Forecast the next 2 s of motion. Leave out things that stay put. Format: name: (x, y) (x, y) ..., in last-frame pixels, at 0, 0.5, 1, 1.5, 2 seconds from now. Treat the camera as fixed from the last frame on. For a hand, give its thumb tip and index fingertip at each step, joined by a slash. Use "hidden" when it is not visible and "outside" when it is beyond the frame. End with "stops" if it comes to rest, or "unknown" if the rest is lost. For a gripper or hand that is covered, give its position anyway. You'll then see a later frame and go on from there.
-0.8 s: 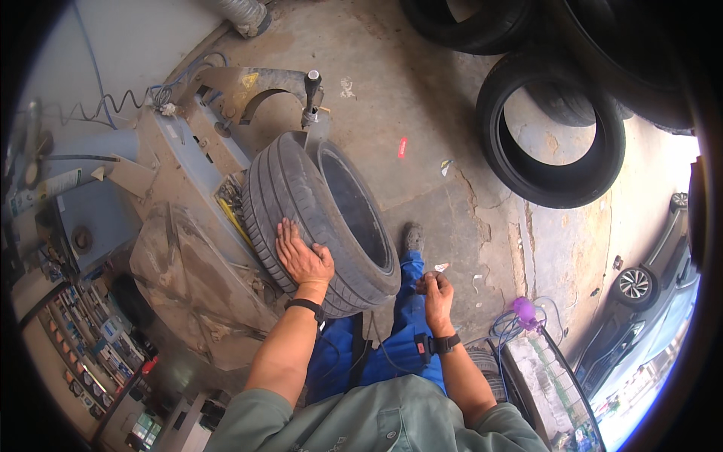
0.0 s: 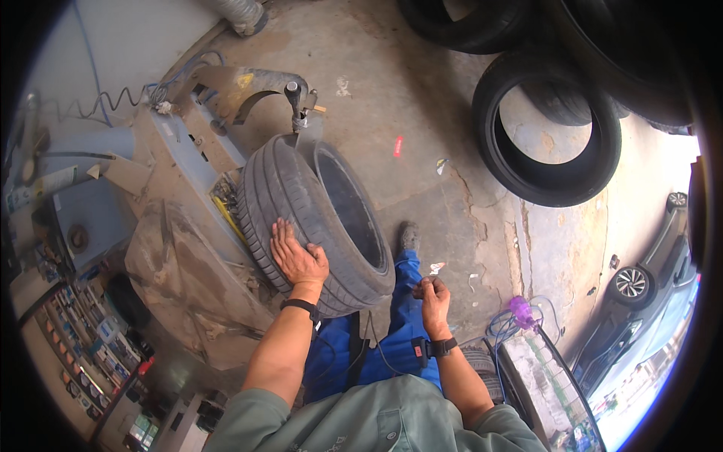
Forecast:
worn gray tire on a wheel rim: (315, 225) (318, 229) (326, 234) (346, 233) hidden
small dark valve tool: (419, 290) (428, 294) (491, 311) (515, 362) (550, 368)
left hand: (309, 244)/(288, 221) (306, 244)/(287, 222) (302, 233)/(281, 215) (328, 269)/(322, 252) (321, 256)/(315, 237)
right hand: (426, 277)/(419, 282) (433, 282)/(427, 289) (497, 305)/(489, 304) (514, 363)/(512, 355) (552, 369)/(547, 362)

